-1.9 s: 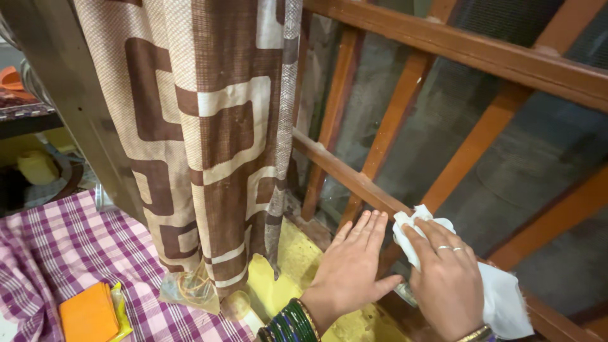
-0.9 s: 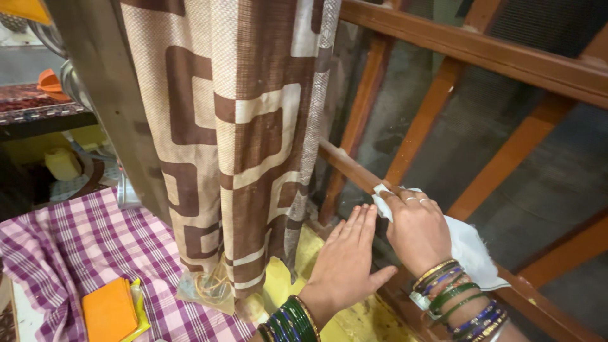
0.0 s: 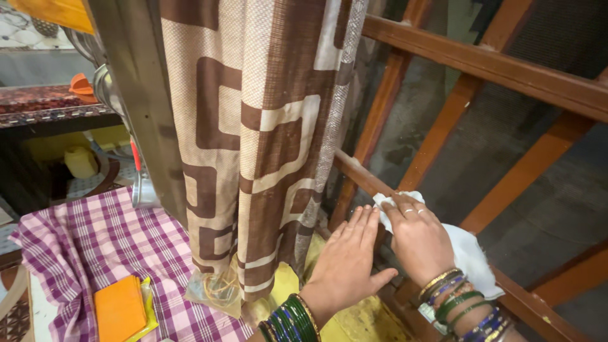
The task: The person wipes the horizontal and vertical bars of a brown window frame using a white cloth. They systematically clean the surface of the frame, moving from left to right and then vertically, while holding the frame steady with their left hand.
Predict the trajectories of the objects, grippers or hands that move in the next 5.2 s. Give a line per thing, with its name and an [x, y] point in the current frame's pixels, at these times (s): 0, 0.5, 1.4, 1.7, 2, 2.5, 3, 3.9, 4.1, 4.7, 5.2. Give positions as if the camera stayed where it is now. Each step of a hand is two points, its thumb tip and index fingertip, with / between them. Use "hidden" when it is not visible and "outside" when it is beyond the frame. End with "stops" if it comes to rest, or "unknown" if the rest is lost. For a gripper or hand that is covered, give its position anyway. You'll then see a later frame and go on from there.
white cloth: [433, 237] [426, 232] [395, 204] [389, 197] [398, 209] [424, 232] [453, 252] [490, 254] [487, 240] [511, 197] [490, 208]
left hand: [393, 273]/[371, 208] [385, 268]/[365, 206] [370, 260]/[346, 198] [366, 261]/[342, 200] [368, 265]/[347, 204] [382, 273]/[361, 210] [411, 291]/[392, 224] [455, 304]/[438, 231] [468, 297]/[449, 221] [468, 293]/[449, 217] [467, 283]/[447, 211]
right hand: [399, 226]/[386, 203] [399, 225]/[384, 199] [364, 196]/[354, 178] [361, 195]/[350, 174] [372, 203]/[360, 183] [404, 230]/[390, 207] [438, 262]/[424, 231] [484, 280]/[479, 246] [477, 263]/[471, 224] [506, 208]/[501, 177] [487, 225]/[477, 202]

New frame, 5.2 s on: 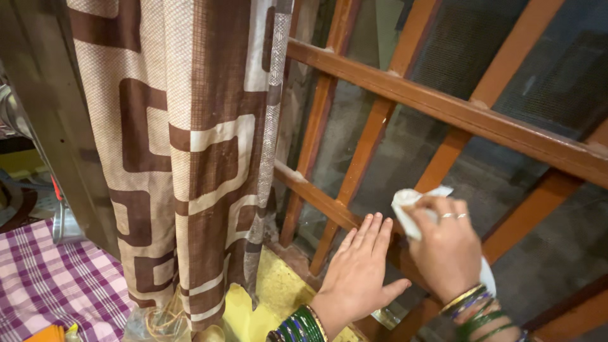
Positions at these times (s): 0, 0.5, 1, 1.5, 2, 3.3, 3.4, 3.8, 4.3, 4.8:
white cloth: [418, 213] [433, 189] [428, 203] [421, 230] [518, 229] [461, 262] [453, 249] [425, 174] [438, 158] [434, 232]
left hand: [406, 284]/[384, 218] [409, 293]/[388, 225] [409, 290]/[386, 223] [407, 294]/[387, 226] [442, 308]/[424, 237] [426, 305]/[407, 235] [425, 304]/[406, 234] [410, 279]/[388, 211] [412, 271]/[391, 204] [403, 277]/[385, 212]
right hand: [417, 228]/[406, 208] [434, 205]/[427, 184] [426, 221]/[414, 196] [414, 251]/[405, 225] [509, 246]/[506, 222] [453, 279]/[443, 247] [445, 272]/[435, 241] [423, 197]/[412, 168] [444, 180]/[429, 149] [412, 248]/[397, 214]

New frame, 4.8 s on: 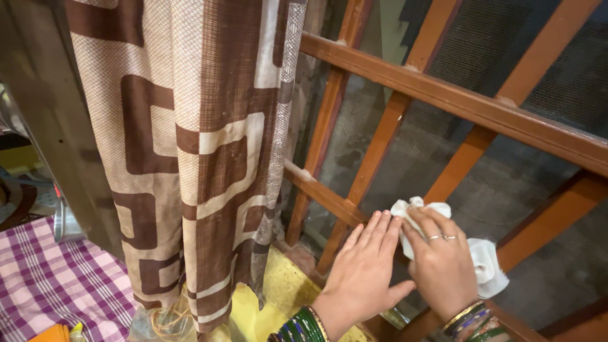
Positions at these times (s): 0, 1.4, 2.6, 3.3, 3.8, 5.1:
white cloth: [445, 237] [391, 198] [390, 200] [383, 158] [382, 78] [367, 86]
left hand: [411, 284]/[393, 216] [366, 267]/[339, 207] [372, 266]/[347, 204] [400, 245]/[360, 154] [391, 189]/[347, 103] [375, 181]/[333, 114]
right hand: [420, 253]/[405, 218] [354, 214]/[346, 192] [365, 219]/[353, 193] [393, 199]/[365, 164] [400, 117]/[379, 92] [353, 103]/[344, 76]

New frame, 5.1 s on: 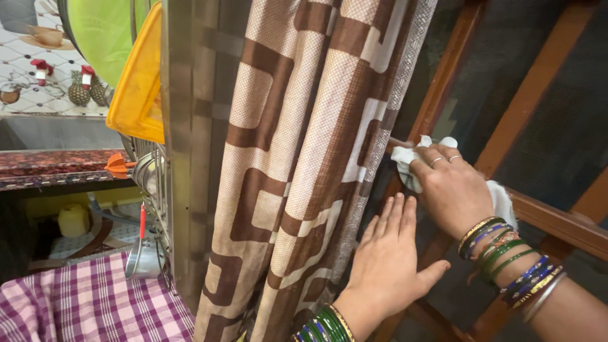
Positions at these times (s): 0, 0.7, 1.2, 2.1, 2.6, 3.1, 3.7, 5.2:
white cloth: [437, 175] [479, 182] [537, 210] [521, 201] [587, 236] outside outside outside
left hand: [445, 265]/[405, 197] [473, 277]/[435, 203] [513, 296]/[479, 213] [505, 282]/[472, 206] outside/[545, 237] outside/[599, 240] outside outside
right hand: [422, 187]/[415, 164] [474, 197]/[462, 180] [534, 236]/[523, 213] [502, 212]/[491, 191] [578, 260]/[557, 225] outside outside outside

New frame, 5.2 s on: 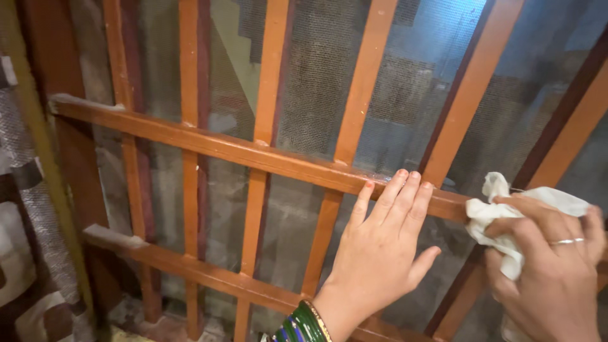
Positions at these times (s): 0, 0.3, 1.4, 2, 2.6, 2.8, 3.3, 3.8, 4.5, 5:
white cloth: [511, 219] [495, 216] [572, 234] [479, 220] [573, 240] [602, 245] outside outside outside outside
left hand: [436, 252]/[425, 184] [443, 257]/[431, 187] [450, 247]/[438, 186] [467, 248]/[430, 186] [525, 282]/[508, 205] [548, 291]/[537, 212] [566, 290]/[546, 214] [545, 275]/[532, 206] [548, 275]/[529, 206] [583, 285]/[581, 214]
right hand: [494, 249]/[498, 232] [483, 243]/[490, 211] [558, 251]/[576, 234] [463, 245]/[461, 193] [549, 258]/[559, 217] [580, 268]/[589, 228] [607, 266]/outside [603, 270]/[607, 219] outside [601, 264]/outside

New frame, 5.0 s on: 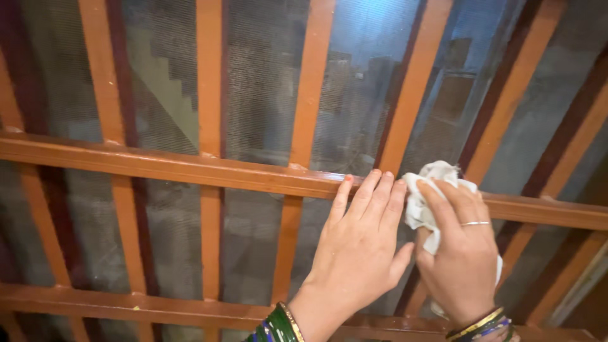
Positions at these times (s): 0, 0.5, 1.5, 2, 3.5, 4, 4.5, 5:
white cloth: [433, 199] [513, 202] [502, 204] [537, 206] [550, 210] [546, 212] [573, 213] [547, 209]
left hand: [409, 247]/[399, 183] [424, 241]/[409, 179] [422, 249]/[406, 178] [429, 245]/[407, 176] [482, 276]/[481, 186] [484, 281]/[491, 189] [488, 280]/[505, 189] [485, 278]/[500, 189]
right hand: [425, 225]/[424, 182] [501, 222]/[511, 186] [490, 225]/[500, 189] [518, 222]/[531, 193] [533, 226]/[549, 193] [534, 229]/[543, 194] [557, 225]/[572, 196] [536, 227]/[548, 192]

